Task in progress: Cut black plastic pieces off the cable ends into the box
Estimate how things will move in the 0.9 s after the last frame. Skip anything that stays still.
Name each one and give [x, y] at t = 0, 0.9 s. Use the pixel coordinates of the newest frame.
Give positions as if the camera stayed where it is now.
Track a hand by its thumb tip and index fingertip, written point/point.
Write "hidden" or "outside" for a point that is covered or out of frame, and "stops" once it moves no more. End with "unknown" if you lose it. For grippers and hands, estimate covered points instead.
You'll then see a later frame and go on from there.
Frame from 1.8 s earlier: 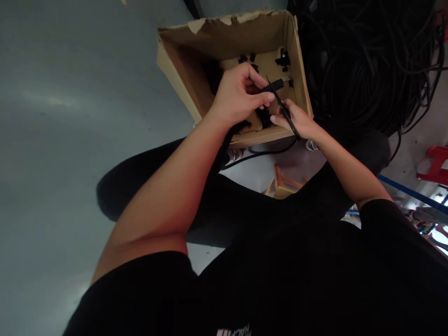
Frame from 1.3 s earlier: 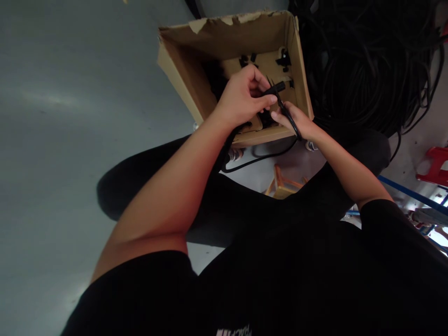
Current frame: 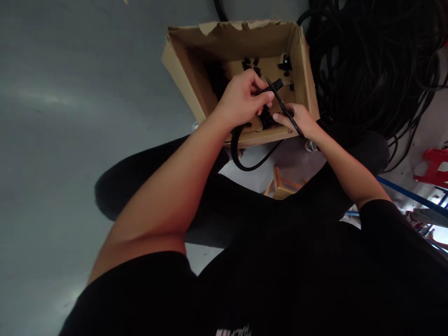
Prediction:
long black cable: [234, 149] [227, 139]
left hand: [276, 101]/[260, 91] [279, 98]/[263, 107]

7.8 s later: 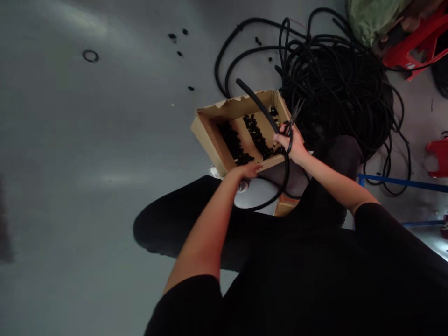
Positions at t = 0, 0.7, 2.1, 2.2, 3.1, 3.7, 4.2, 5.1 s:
black scissors: [289, 129] [271, 137] [262, 137] [264, 138] [264, 138] [267, 141] [268, 142] [269, 144]
long black cable: [274, 126] [234, 168] [230, 171] [231, 171] [232, 171] [230, 167] [228, 170] [232, 173]
open cardboard box: [245, 133] [234, 123] stops
left hand: [272, 167]/[270, 164] [242, 120]/[241, 134] [248, 129]/[252, 142] [248, 130]/[252, 142] [249, 126]/[250, 140] [252, 130]/[248, 144] [253, 131]/[248, 146] [256, 132]/[252, 146]
right hand: [268, 123]/[283, 127] [262, 151]/[266, 144] [251, 145]/[263, 147] [253, 149]/[264, 147] [249, 146]/[268, 147] [253, 147]/[272, 147] [257, 151]/[274, 147] [259, 152]/[276, 148]

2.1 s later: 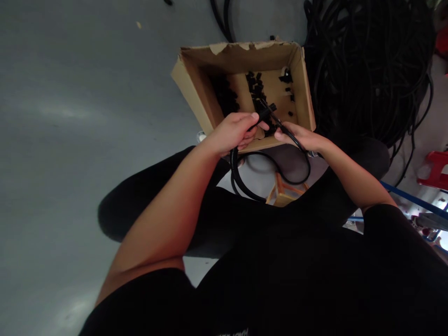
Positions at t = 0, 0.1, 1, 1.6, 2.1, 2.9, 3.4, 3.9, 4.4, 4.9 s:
long black cable: [234, 166] [236, 166] [237, 165] [235, 162] [233, 167] [237, 170] [255, 157] [253, 160] [251, 161] [241, 163]
left hand: [267, 113]/[267, 130] [266, 113]/[267, 130] [268, 108]/[264, 126] [272, 115]/[262, 131] [274, 118]/[262, 136] [277, 119]/[266, 136] [275, 117]/[269, 118] [284, 124]/[266, 123] [280, 116]/[265, 113] [279, 122]/[262, 121]
right hand: [269, 139]/[278, 137] [269, 143]/[279, 138] [263, 135]/[285, 139] [268, 138]/[289, 141] [272, 144]/[291, 140] [272, 143]/[292, 141] [271, 144]/[283, 138] unknown

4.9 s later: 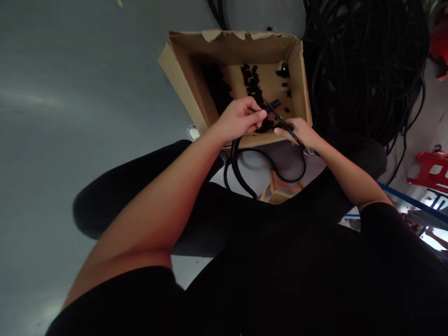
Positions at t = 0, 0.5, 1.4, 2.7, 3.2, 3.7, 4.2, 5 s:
black scissors: [286, 125] [285, 125] [286, 127] [308, 94] [295, 101] [311, 88] [291, 120] [288, 126]
long black cable: [234, 159] [231, 159] [250, 155] [272, 148] [281, 156] [252, 152] [232, 161] [232, 163]
left hand: [275, 117]/[257, 116] [279, 116]/[263, 127] [282, 113]/[274, 123] [288, 122]/[270, 115] [301, 140]/[291, 131] [292, 121]/[280, 117] [272, 107]/[263, 106] [274, 115]/[265, 112]
right hand: [265, 132]/[285, 134] [267, 135]/[286, 133] [265, 136]/[282, 133] [279, 99]/[286, 104] [274, 117]/[283, 110] [281, 92]/[297, 99] [270, 127]/[281, 122] [267, 135]/[281, 131]

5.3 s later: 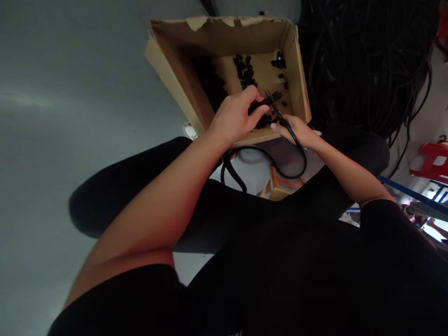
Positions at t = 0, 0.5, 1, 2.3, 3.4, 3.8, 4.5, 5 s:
long black cable: [227, 161] [227, 157] [228, 153] [251, 140] [234, 149] [234, 152] [223, 153] [223, 154]
left hand: [270, 109]/[258, 107] [275, 108]/[259, 109] [270, 98]/[256, 102] [262, 85]/[257, 89] [265, 105]/[256, 108] [263, 103]/[259, 110] [257, 100]/[255, 112] [267, 107]/[258, 118]
right hand: [259, 128]/[279, 130] [264, 129]/[284, 129] [265, 128]/[283, 126] [268, 122]/[278, 120] [273, 128]/[281, 127] [268, 126]/[282, 126] [261, 126]/[282, 127] [262, 132]/[284, 130]

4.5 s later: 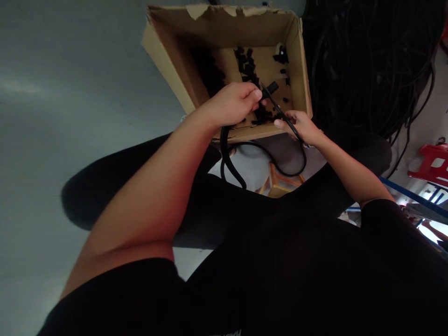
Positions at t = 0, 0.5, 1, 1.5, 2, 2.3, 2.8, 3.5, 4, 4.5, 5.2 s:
long black cable: [224, 147] [224, 149] [225, 149] [228, 153] [228, 151] [243, 145] [236, 143] [237, 144] [235, 146] [232, 145] [242, 143]
left hand: [260, 95]/[258, 107] [270, 101]/[260, 113] [274, 108]/[262, 115] [269, 108]/[265, 109] [266, 105]/[258, 103] [269, 89]/[262, 94] [270, 98]/[257, 91] [278, 94]/[261, 95] [272, 93]/[258, 99] [273, 93]/[259, 106] [270, 95]/[259, 90]

